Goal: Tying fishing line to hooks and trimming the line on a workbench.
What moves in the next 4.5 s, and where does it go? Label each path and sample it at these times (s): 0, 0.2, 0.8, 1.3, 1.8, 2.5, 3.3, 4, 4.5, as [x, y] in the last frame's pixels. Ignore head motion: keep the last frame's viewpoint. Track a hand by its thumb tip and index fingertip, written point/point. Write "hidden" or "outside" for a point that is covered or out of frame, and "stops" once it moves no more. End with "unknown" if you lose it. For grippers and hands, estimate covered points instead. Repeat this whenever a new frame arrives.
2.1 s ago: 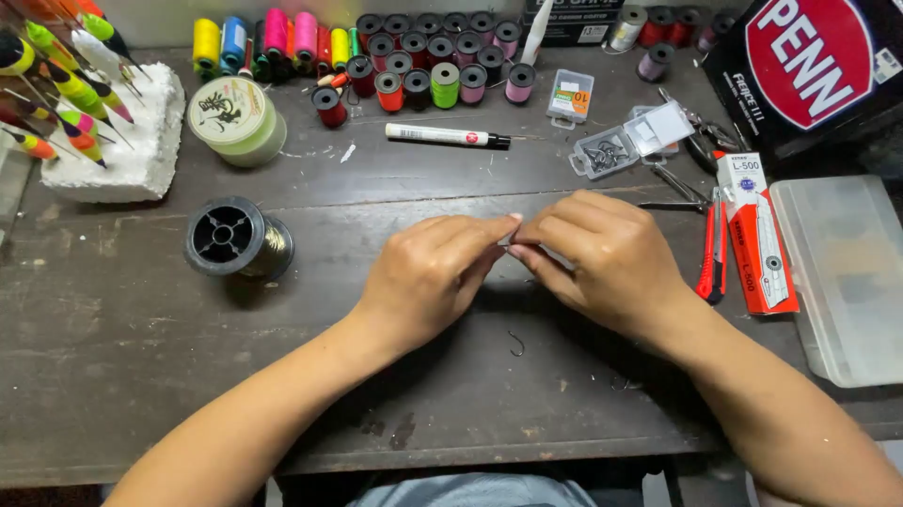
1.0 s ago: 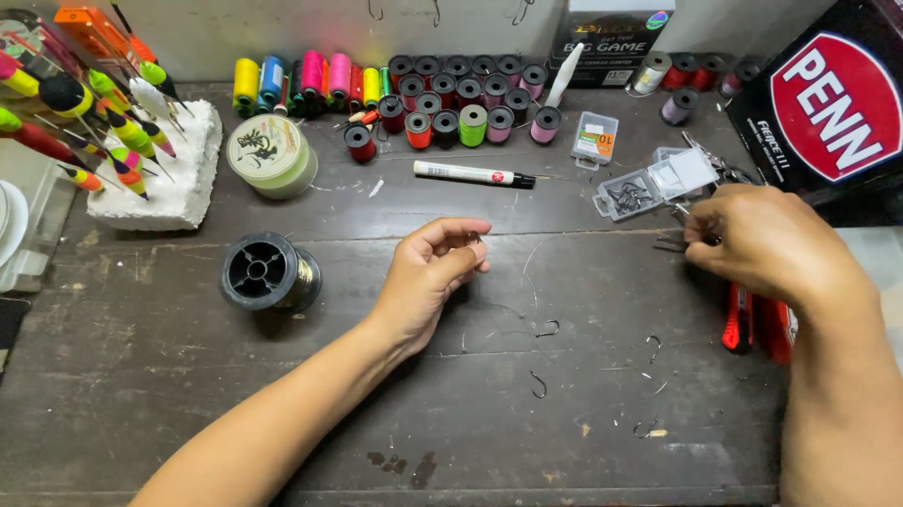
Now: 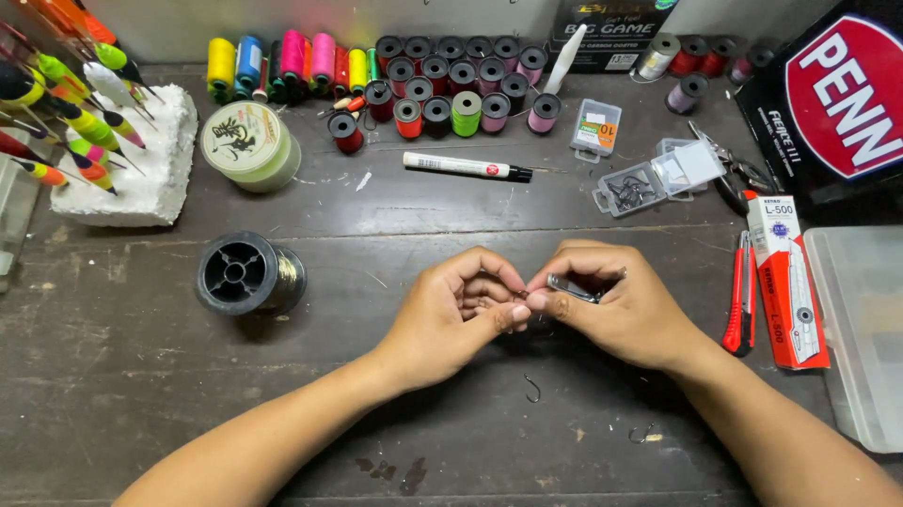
metal nail clipper: [574, 289] [572, 290] [599, 263] [589, 260] [548, 264] [543, 267] [560, 269] [704, 242] [710, 244]
black fishing hook with line attached: [521, 294] [520, 294] [502, 271] [498, 274] [499, 276] [502, 281] [504, 284] [431, 210] [420, 214]
left hand: [524, 311]/[520, 280] [525, 313]/[520, 282] [484, 258]/[490, 259] [490, 263]/[492, 261] [493, 264]/[495, 261] [496, 268]/[498, 266] [498, 270]/[498, 269] [410, 200]/[410, 198] [392, 199]/[392, 196]
right hand: [526, 301]/[529, 296] [527, 296]/[530, 297] [568, 263]/[574, 198] [597, 280]/[552, 241] [557, 302]/[578, 225] [558, 308]/[585, 227] [564, 288]/[606, 242] [685, 273]/[710, 216] [674, 248]/[733, 215]

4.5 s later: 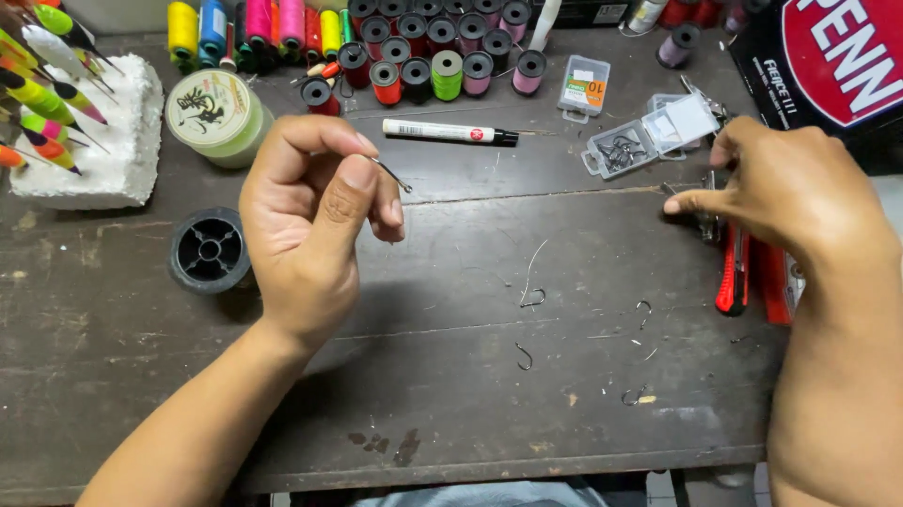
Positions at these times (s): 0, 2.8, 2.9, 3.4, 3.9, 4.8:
thin clear fishing line: hidden [269, 218] [278, 200] [361, 205] [447, 209] [495, 161]
small black fishing hook: [535, 297] [535, 297] [556, 328] [564, 330] stops
left hand: [362, 160]/[363, 158] [253, 212]/[264, 223] [260, 191]/[271, 204] [236, 178]/[236, 180] [407, 203]/[410, 191] [196, 415]/[203, 426]

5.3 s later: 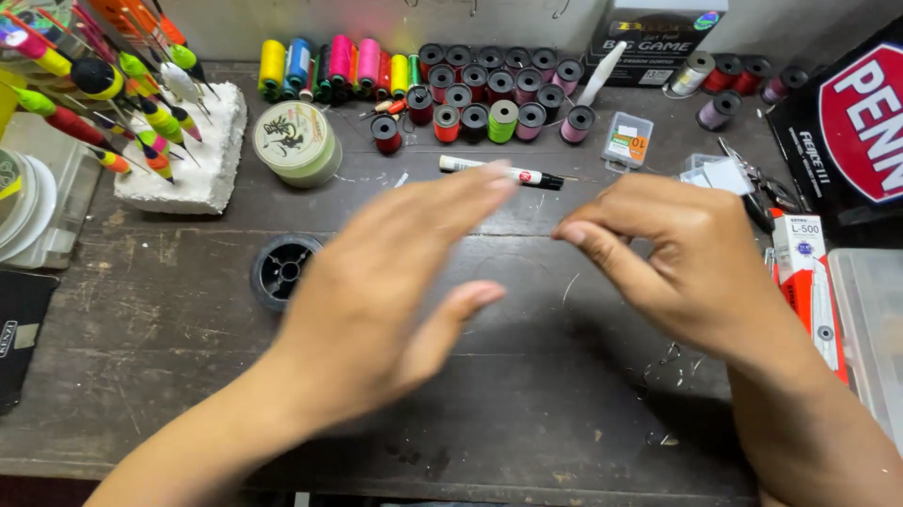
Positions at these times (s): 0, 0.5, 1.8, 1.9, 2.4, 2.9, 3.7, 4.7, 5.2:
thin clear fishing line: [550, 237] [584, 267] [589, 241] [589, 241] [595, 237] [547, 275] [593, 229] [594, 217] [610, 194]
left hand: [501, 294]/[502, 193] [620, 283]/[631, 203] [519, 260]/[527, 298] [522, 260]/[525, 297] [529, 274]/[528, 298] [533, 253]/[556, 188] [561, 235]/[555, 243] [536, 242]/[532, 255] [534, 244]/[528, 256]
right hand: [570, 227]/[564, 234] [603, 241]/[590, 249] [665, 233]/[664, 228] [667, 229]/[666, 224] [663, 202]/[667, 197] [602, 261]/[617, 255] [638, 212]/[650, 211] [648, 190]/[660, 196] [673, 148]/[680, 164]

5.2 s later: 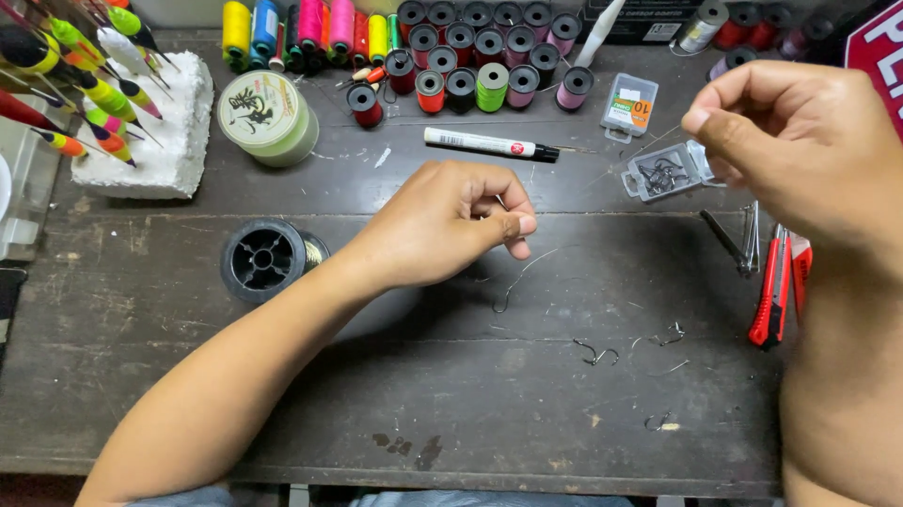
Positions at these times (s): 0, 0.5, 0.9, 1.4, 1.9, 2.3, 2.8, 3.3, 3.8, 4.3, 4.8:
thin clear fishing line: [614, 166] [614, 166] [536, 247] [540, 244] [552, 219] [540, 241] [538, 246] [537, 247] [543, 245] [552, 247] [541, 255]
left hand: [529, 224]/[523, 237] [528, 222]/[520, 238] [535, 223]/[528, 243] [530, 234]/[532, 244] [513, 227]/[532, 235] [525, 238]/[526, 202] [536, 238]/[532, 236] [534, 232]/[524, 210] [527, 234]/[495, 210] [533, 245]/[504, 214] [538, 253]/[520, 239]
right hand: [685, 112]/[693, 130] [700, 101]/[700, 119] [631, 165]/[614, 137] [557, 235]/[556, 230] [579, 207]/[576, 204] [559, 218]/[557, 224] [546, 236]/[544, 241] [540, 249]/[537, 254] [660, 146]/[663, 149] [601, 237]/[601, 235] [548, 261]/[559, 225]

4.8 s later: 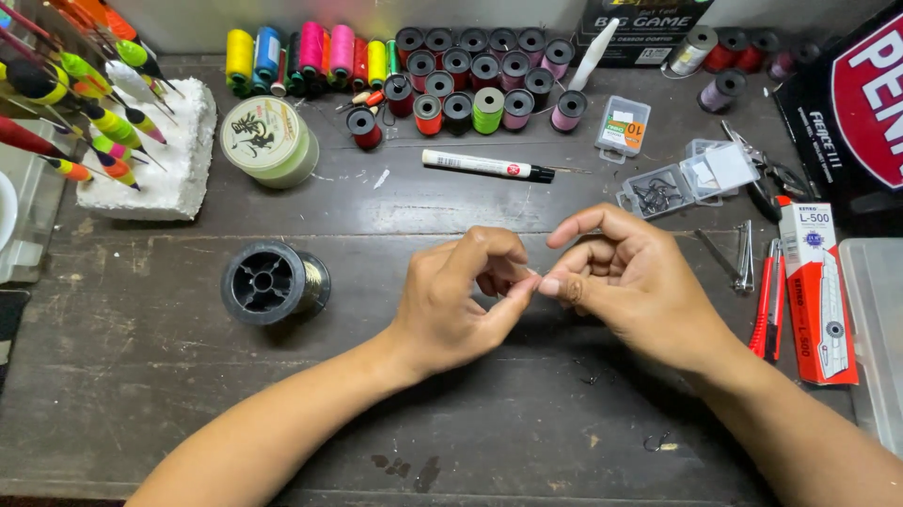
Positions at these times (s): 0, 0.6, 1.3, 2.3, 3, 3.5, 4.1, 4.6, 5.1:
thin clear fishing line: [536, 277] [540, 281] [542, 280] [531, 268] [535, 275] [542, 274] [533, 282] [580, 234] [545, 269]
left hand: [533, 276]/[515, 263] [528, 282]/[525, 277] [527, 284]/[529, 280] [519, 266]/[488, 239] [527, 273]/[512, 271] [535, 282]/[538, 282] [533, 286]/[545, 298] [525, 267]/[510, 258] [528, 275]/[492, 241]
right hand: [544, 283]/[554, 247] [542, 285]/[556, 267] [543, 278]/[565, 262] [654, 180]/[654, 188] [543, 275]/[569, 258] [543, 277]/[542, 256] [542, 286]/[541, 285] [623, 199]/[633, 202] [565, 272]/[560, 254]

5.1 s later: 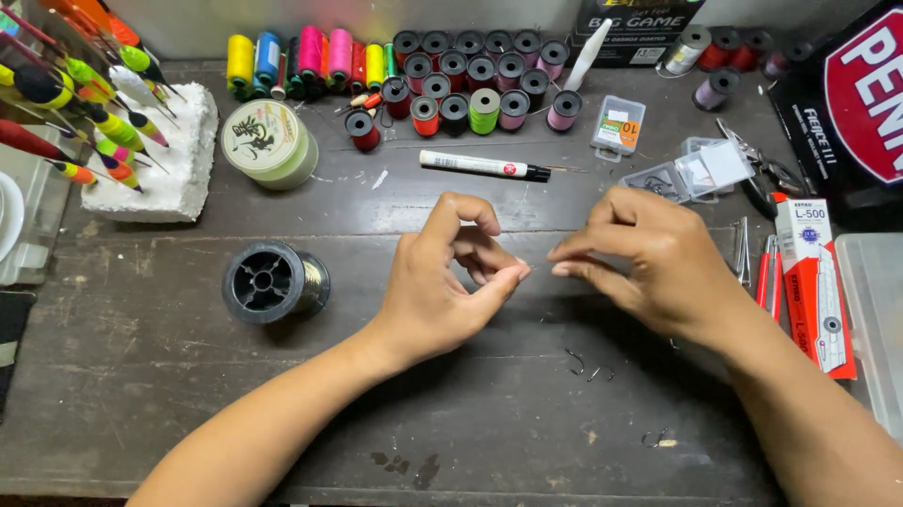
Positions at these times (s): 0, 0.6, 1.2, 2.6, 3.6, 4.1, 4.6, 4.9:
thin clear fishing line: [540, 265] [585, 230] [550, 272] [543, 281] [532, 260] [530, 265] [541, 269] [533, 276]
left hand: [524, 270]/[487, 237] [519, 271]/[488, 235] [521, 270]/[488, 235] [534, 282]/[536, 292] [509, 264]/[487, 236] stops
right hand: [560, 268]/[555, 250] [656, 170]/[659, 176] [581, 272]/[587, 260] [544, 285]/[533, 245] [555, 265]/[550, 244] [640, 178]/[640, 181] [569, 273]/[582, 238] [548, 284]/[581, 253]

